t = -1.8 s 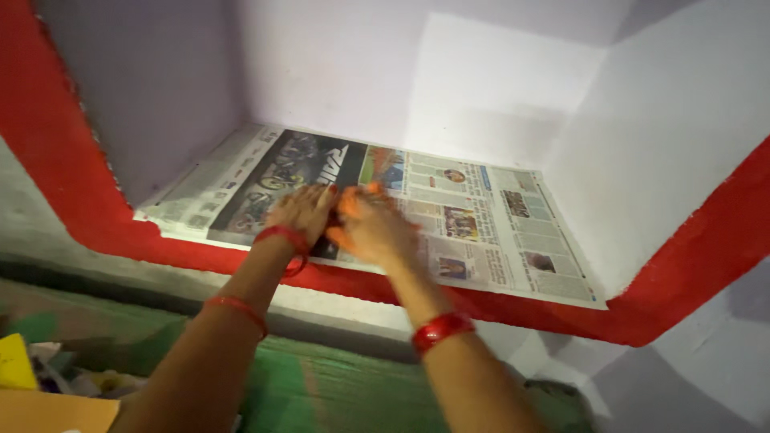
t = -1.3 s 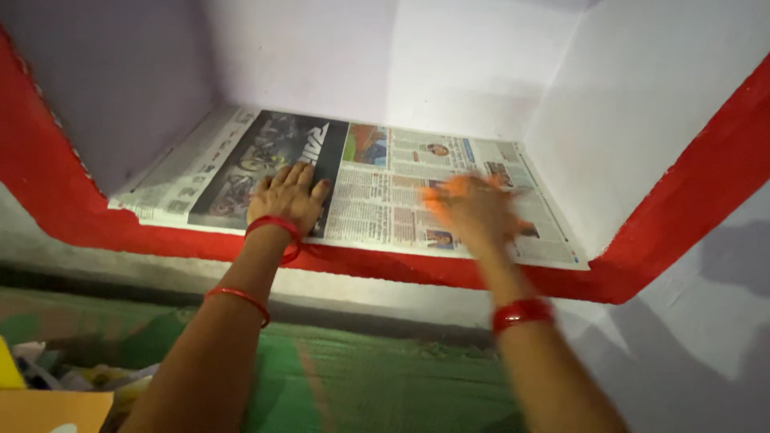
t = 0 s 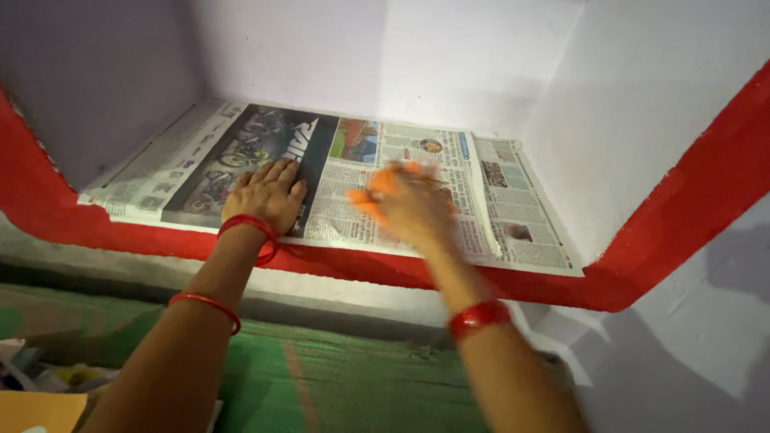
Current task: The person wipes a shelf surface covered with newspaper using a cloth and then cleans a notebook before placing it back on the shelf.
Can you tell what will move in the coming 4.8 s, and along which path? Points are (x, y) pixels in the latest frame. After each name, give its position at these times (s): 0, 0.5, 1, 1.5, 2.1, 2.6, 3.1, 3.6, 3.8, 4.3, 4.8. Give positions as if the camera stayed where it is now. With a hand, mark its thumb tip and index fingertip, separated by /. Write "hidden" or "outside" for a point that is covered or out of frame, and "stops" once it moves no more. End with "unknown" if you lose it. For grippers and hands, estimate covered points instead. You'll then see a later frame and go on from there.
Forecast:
orange cloth: (387, 192) (481, 192) (473, 187) (514, 183) (477, 188) (450, 174) (486, 161) (470, 162) (485, 158) (491, 148) (502, 189)
left hand: (300, 181)/(293, 158) (355, 172)/(342, 140) (432, 182)/(414, 159) (438, 194)/(421, 172) (434, 190)/(417, 165) (417, 182)/(411, 161) (414, 188)/(402, 165) (415, 186)/(383, 158) stops
right hand: (371, 196)/(388, 193) (475, 192)/(492, 177) (467, 180)/(483, 171) (448, 188)/(456, 180) (464, 183)/(475, 166) (441, 153)/(440, 142) (467, 164)/(482, 157) (457, 163)/(462, 153) (459, 160)/(459, 155) (474, 150)/(470, 150) (497, 180)/(504, 173)

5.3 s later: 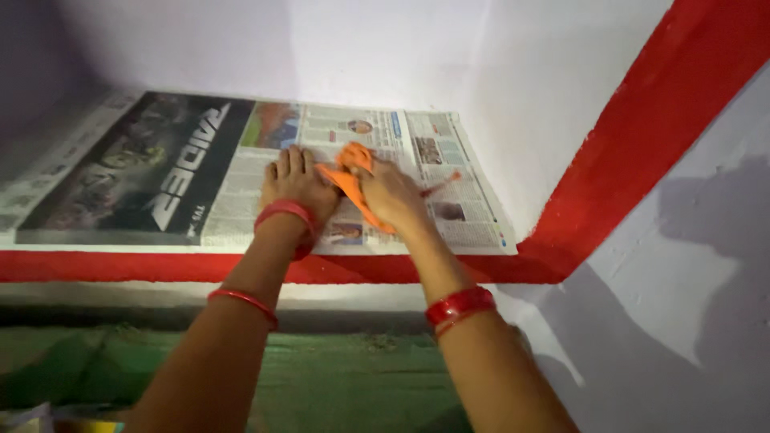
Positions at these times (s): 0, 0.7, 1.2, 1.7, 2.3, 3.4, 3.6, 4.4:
orange cloth: (354, 180) (391, 180) (275, 124) (335, 167) (280, 167) (420, 163) (363, 157) (333, 151)
left hand: (337, 178)/(304, 148) (264, 187)/(251, 160) (256, 182)/(241, 158) (242, 183)/(242, 161) (239, 182)/(242, 161) (239, 178)/(245, 158) stops
right hand: (360, 169)/(363, 186) (401, 173)/(407, 156) (267, 95)/(267, 92) (331, 170)/(323, 172) (271, 192)/(263, 171) (413, 173)/(414, 157) (346, 171)/(352, 170) (320, 183)/(315, 170)

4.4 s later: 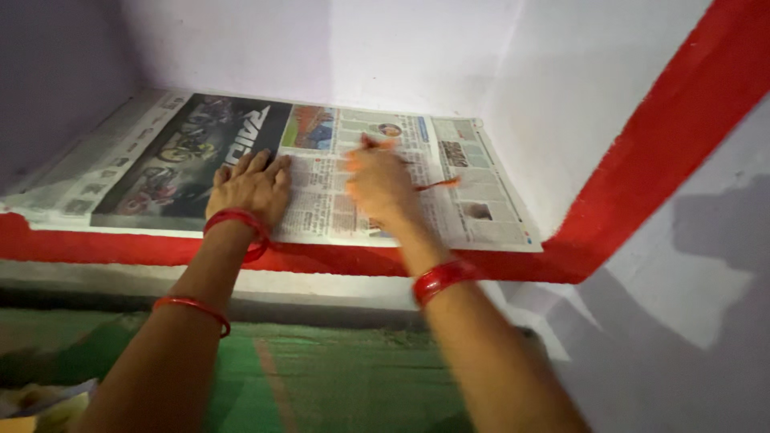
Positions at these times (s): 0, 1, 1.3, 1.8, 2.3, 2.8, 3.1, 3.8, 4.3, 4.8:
orange cloth: (371, 154) (297, 144) (410, 132) (299, 145) (424, 151) (396, 172) (419, 165) (439, 151) (361, 144) (329, 136)
left hand: (281, 171)/(285, 154) (280, 174)/(267, 152) (283, 175)/(267, 152) (279, 174)/(264, 154) (282, 178)/(261, 151) (281, 179)/(265, 156) (282, 177)/(263, 153) (278, 172)/(263, 154) (278, 173)/(264, 151) (279, 168)/(263, 147)
right hand: (358, 183)/(353, 171) (291, 164)/(277, 143) (399, 142)/(395, 137) (292, 162)/(281, 151) (405, 163)/(408, 159) (386, 195)/(378, 177) (400, 183)/(400, 184) (417, 158)/(417, 170) (348, 162)/(351, 166) (322, 164)/(320, 166)

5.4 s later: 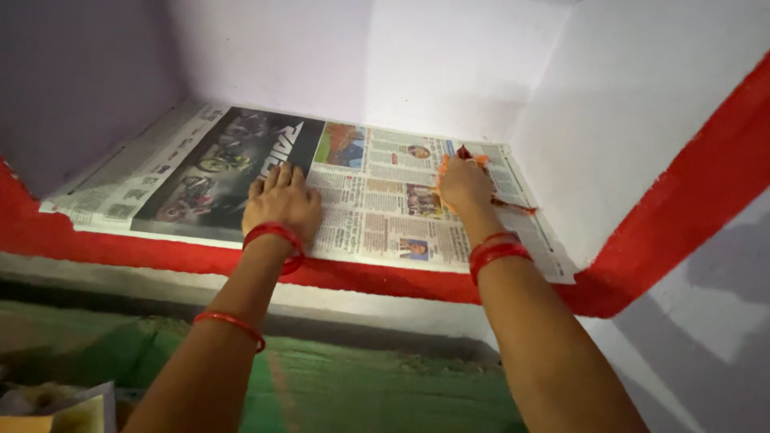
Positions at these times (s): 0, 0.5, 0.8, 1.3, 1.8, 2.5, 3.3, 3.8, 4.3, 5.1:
orange cloth: (460, 165) (373, 175) (474, 179) (387, 174) (377, 166) (461, 172) (461, 180) (402, 183) (339, 172) (342, 159)
left hand: (310, 188)/(294, 163) (307, 188)/(292, 164) (310, 188)/(295, 164) (308, 190)/(293, 166) (311, 186)/(294, 161) (309, 188)/(294, 165) (310, 187)/(293, 161) (309, 188)/(295, 163) (313, 189)/(298, 164) (233, 168)/(233, 146)
right hand: (442, 172)/(443, 170) (367, 202)/(359, 197) (460, 193)/(463, 184) (378, 196)/(372, 193) (358, 197)/(360, 189) (435, 193)/(440, 189) (438, 201)/(442, 197) (390, 209)/(385, 187) (336, 189)/(325, 178) (335, 186)/(335, 177)

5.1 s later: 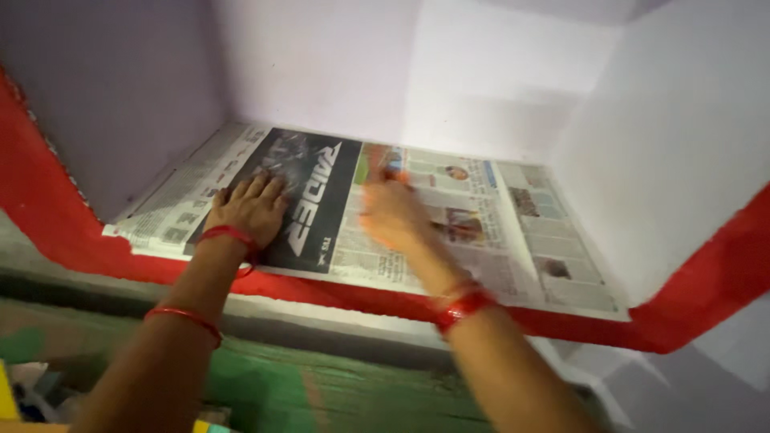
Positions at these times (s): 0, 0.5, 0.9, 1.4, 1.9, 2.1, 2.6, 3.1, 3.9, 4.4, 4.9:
orange cloth: (383, 188) (419, 160) (359, 202) (398, 172) (266, 213) (244, 147) (360, 202) (60, 330) outside outside outside
orange notebook: (30, 428) (30, 428) (30, 428) (30, 428) (30, 428) (30, 428) (30, 428) (30, 428) outside (331, 406) (341, 412)
left hand: (281, 197)/(280, 176) (283, 196)/(281, 175) (281, 200)/(274, 176) (259, 197)/(257, 175) (221, 162)/(190, 142) (244, 171)/(220, 158) (232, 183)/(231, 196) (54, 372)/(47, 369) outside outside/(271, 401) outside
right hand: (376, 214)/(375, 205) (413, 173)/(413, 166) (353, 208)/(349, 191) (399, 172)/(393, 165) (233, 214)/(239, 208) (250, 170)/(251, 158) (354, 206)/(355, 180) (81, 343)/(58, 316) outside/(139, 406) (378, 425)/(373, 401) outside

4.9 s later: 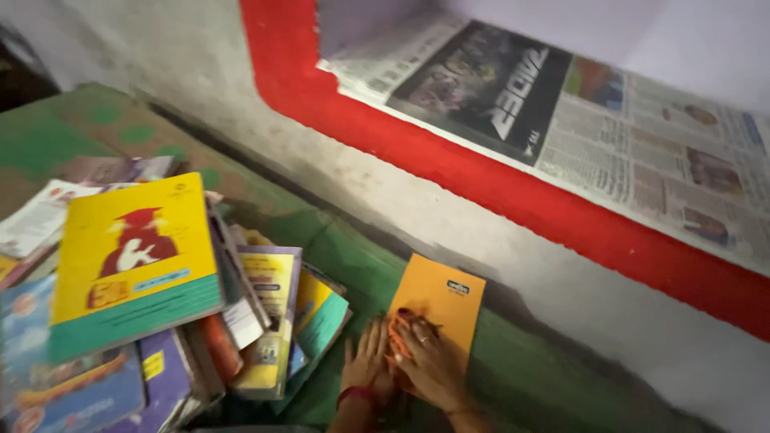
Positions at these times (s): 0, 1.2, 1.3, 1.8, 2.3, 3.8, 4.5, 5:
orange cloth: (403, 337) (416, 330) (418, 328) (414, 317) (421, 321) (364, 354) (412, 299) (401, 289)
orange notebook: (436, 319) (433, 325) (432, 327) (425, 318) (435, 322) (396, 342) (397, 348) (396, 348)
left hand: (393, 364)/(384, 321) (392, 358)/(375, 320) (393, 359)/(375, 322) (393, 351)/(374, 314) (393, 356)/(372, 323) (357, 375)/(348, 339) stops
right hand: (399, 359)/(397, 332) (411, 351)/(413, 317) (410, 349)/(419, 319) (406, 341)/(414, 311) (413, 344)/(421, 314) (374, 376)/(367, 345) (404, 311)/(409, 286) (397, 301)/(401, 275)

